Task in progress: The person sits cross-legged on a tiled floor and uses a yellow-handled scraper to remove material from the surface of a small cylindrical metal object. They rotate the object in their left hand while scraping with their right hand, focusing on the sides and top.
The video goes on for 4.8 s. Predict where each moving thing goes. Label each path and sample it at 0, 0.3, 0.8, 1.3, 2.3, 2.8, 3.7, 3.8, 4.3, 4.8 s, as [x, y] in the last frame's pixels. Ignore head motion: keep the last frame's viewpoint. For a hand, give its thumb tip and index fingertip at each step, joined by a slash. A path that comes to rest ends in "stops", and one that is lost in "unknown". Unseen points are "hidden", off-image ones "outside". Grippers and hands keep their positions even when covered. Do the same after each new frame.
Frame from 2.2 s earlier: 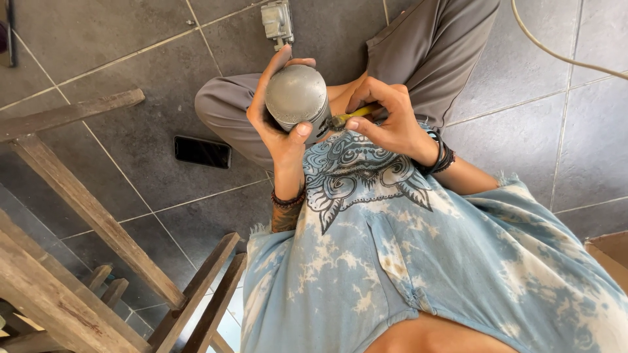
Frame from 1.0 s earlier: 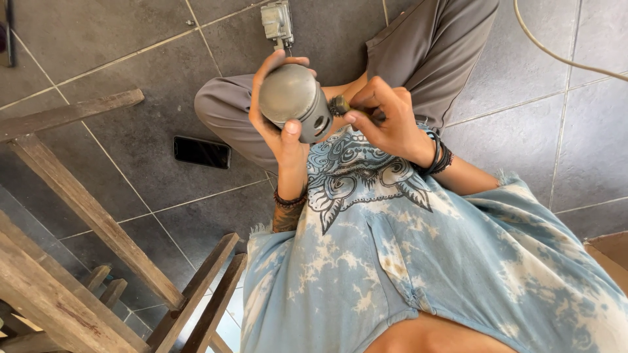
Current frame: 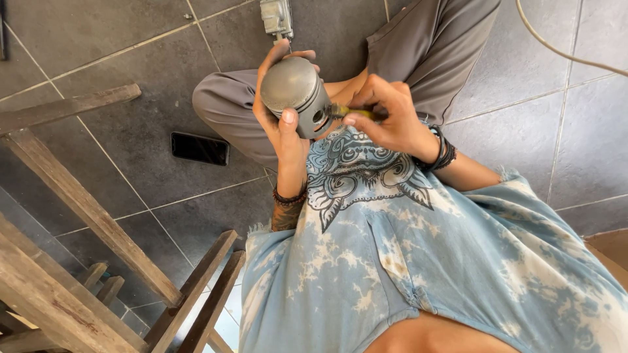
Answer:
gray metal piston: [296, 95] [301, 103] [299, 117] [279, 167] [299, 145] [302, 144] [299, 138] [298, 137] [293, 135] [289, 135]
yellow-handled wire brush: [361, 114] [361, 101] [361, 100] [341, 125] [351, 122] [355, 113] [352, 104] [350, 116] [344, 113] [338, 130]
left hand: [290, 112]/[286, 48] [297, 118]/[296, 52] [306, 130]/[288, 59] [285, 177]/[263, 117] [302, 149]/[287, 106] [304, 146]/[292, 107] [302, 142]/[288, 101] [299, 140]/[287, 100] [298, 137]/[282, 101] [289, 142]/[279, 101]
right hand: [343, 120]/[355, 109] [351, 114]/[360, 96] [347, 134]/[351, 99] [324, 156]/[330, 122] [335, 151]/[342, 125] [338, 134]/[346, 115] [336, 128]/[345, 104] [333, 148]/[339, 121] [329, 139]/[338, 116] [329, 133]/[339, 127]

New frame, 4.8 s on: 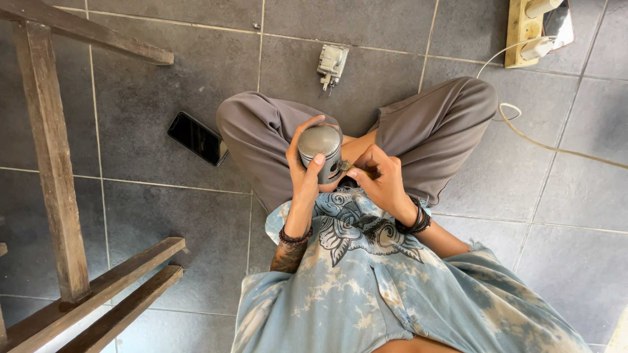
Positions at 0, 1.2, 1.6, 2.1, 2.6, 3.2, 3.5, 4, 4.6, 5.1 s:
gray metal piston: [321, 151] [326, 156] [316, 136] [333, 141] [338, 144] [337, 142] [341, 143] stops
yellow-handled wire brush: [357, 171] [366, 153] [362, 148] [381, 147] [384, 151] [383, 144] [385, 143] [381, 147] [395, 136] [389, 146]
left hand: [322, 156]/[323, 119] [337, 158]/[328, 122] [306, 136]/[320, 100] [323, 136]/[337, 108] [328, 141]/[343, 108] [329, 139]/[341, 108] [334, 141]/[346, 108] [341, 139]/[346, 107] [342, 140]/[352, 108] [343, 139]/[351, 109]
right hand: [348, 170]/[358, 168] [365, 154]/[372, 150] [360, 145]/[368, 145] [374, 141]/[377, 141] [400, 140]/[385, 131] [369, 161]/[377, 122] [372, 169]/[372, 136] [362, 177]/[370, 152] [380, 158]/[386, 139] [370, 172]/[379, 149]

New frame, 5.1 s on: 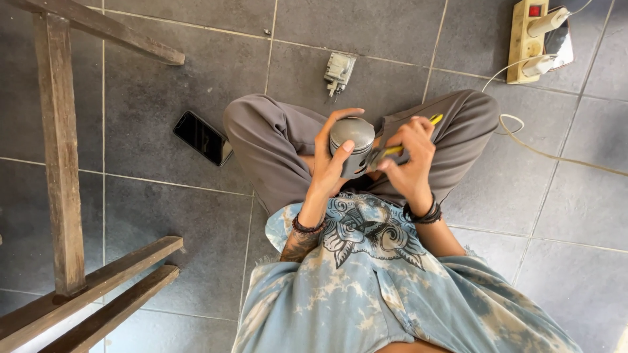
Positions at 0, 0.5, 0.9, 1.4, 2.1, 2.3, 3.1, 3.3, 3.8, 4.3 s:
left hand: [352, 138]/[361, 110] [350, 142]/[360, 114] [349, 142]/[359, 112] [350, 140]/[359, 112] [345, 139]/[354, 110] [344, 142]/[354, 114] [349, 145]/[359, 118] [329, 144]/[360, 121] [337, 139]/[361, 126] [341, 141]/[360, 125]
right hand: [377, 173]/[386, 152] [375, 173]/[384, 153] [369, 180]/[379, 158] [378, 168]/[387, 149] [366, 177]/[377, 155] [377, 164]/[387, 145] [378, 168]/[386, 150] [372, 183]/[382, 161] [386, 174]/[393, 161] [388, 166]/[399, 155]

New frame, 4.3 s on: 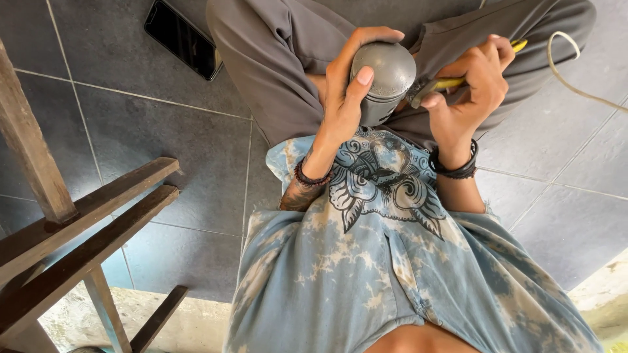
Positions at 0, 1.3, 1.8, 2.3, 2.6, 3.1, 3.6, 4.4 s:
gray metal piston: [382, 80] [381, 69] [381, 71] [373, 55] [363, 52] [366, 56] [371, 59] [361, 54]
yellow-handled wire brush: [454, 82] [412, 121] [417, 108] [411, 85] [394, 108] [400, 105] [408, 95] [394, 106]
left hand: [366, 67]/[397, 40] [384, 71]/[389, 20] [378, 71]/[387, 24] [375, 44]/outside [363, 43]/outside [367, 50]/[375, 1] [371, 50]/[381, 3] [359, 44]/outside
right hand: [428, 109]/[441, 87] [412, 124]/[425, 96] [413, 113]/[431, 84] [408, 90]/[418, 56] [393, 112]/[397, 83] [397, 106]/[405, 77] [404, 98]/[414, 66] [391, 113]/[397, 82]

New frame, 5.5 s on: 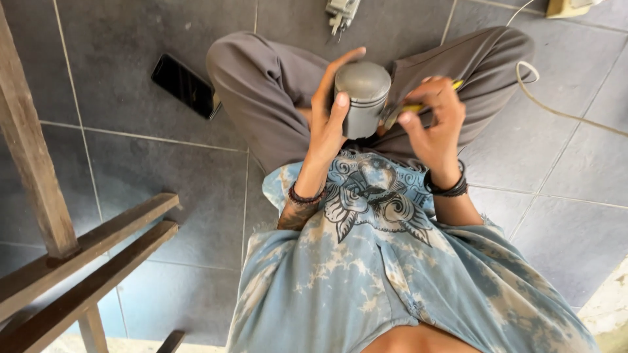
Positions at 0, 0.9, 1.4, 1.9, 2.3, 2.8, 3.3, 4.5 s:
yellow-handled wire brush: [415, 107] [401, 123] [406, 120] [420, 103] [404, 125] [421, 116] [422, 107] [409, 117]
left hand: [342, 95]/[361, 55] [350, 110]/[367, 78] [346, 103]/[365, 68] [328, 97]/[355, 66] [361, 116]/[365, 71] [371, 104]/[373, 68] [357, 96]/[372, 65] [357, 112]/[337, 47]
right hand: [404, 116]/[407, 100] [375, 151]/[392, 119] [378, 144]/[399, 116] [394, 123]/[414, 100] [376, 153]/[391, 126] [397, 139]/[416, 116] [402, 126]/[421, 106] [390, 130]/[405, 116]

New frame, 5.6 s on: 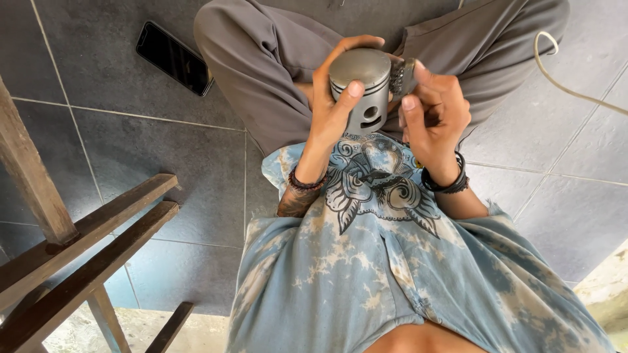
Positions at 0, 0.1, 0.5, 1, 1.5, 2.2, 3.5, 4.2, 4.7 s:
gray metal piston: [360, 88] [347, 85] [348, 86] [344, 86] [353, 87] [341, 88] [338, 83] [353, 87] [356, 88]
yellow-handled wire brush: [406, 90] [394, 106] [393, 110] [389, 116] [394, 104] [384, 121] [396, 108] [437, 67] [415, 102]
left hand: [361, 84]/[381, 43] [347, 82]/[365, 39] [346, 80]/[367, 43] [343, 76]/[363, 43] [356, 77]/[372, 46] [343, 80]/[359, 44] [321, 77]/[354, 32] [339, 77]/[361, 41] [347, 80]/[363, 42]
right hand: [410, 96]/[415, 70] [395, 110]/[399, 90] [393, 115]/[397, 100] [387, 123]/[390, 104] [397, 110]/[403, 90] [383, 126]/[388, 108] [390, 113]/[387, 99] [408, 82]/[436, 57] [383, 126]/[410, 100]

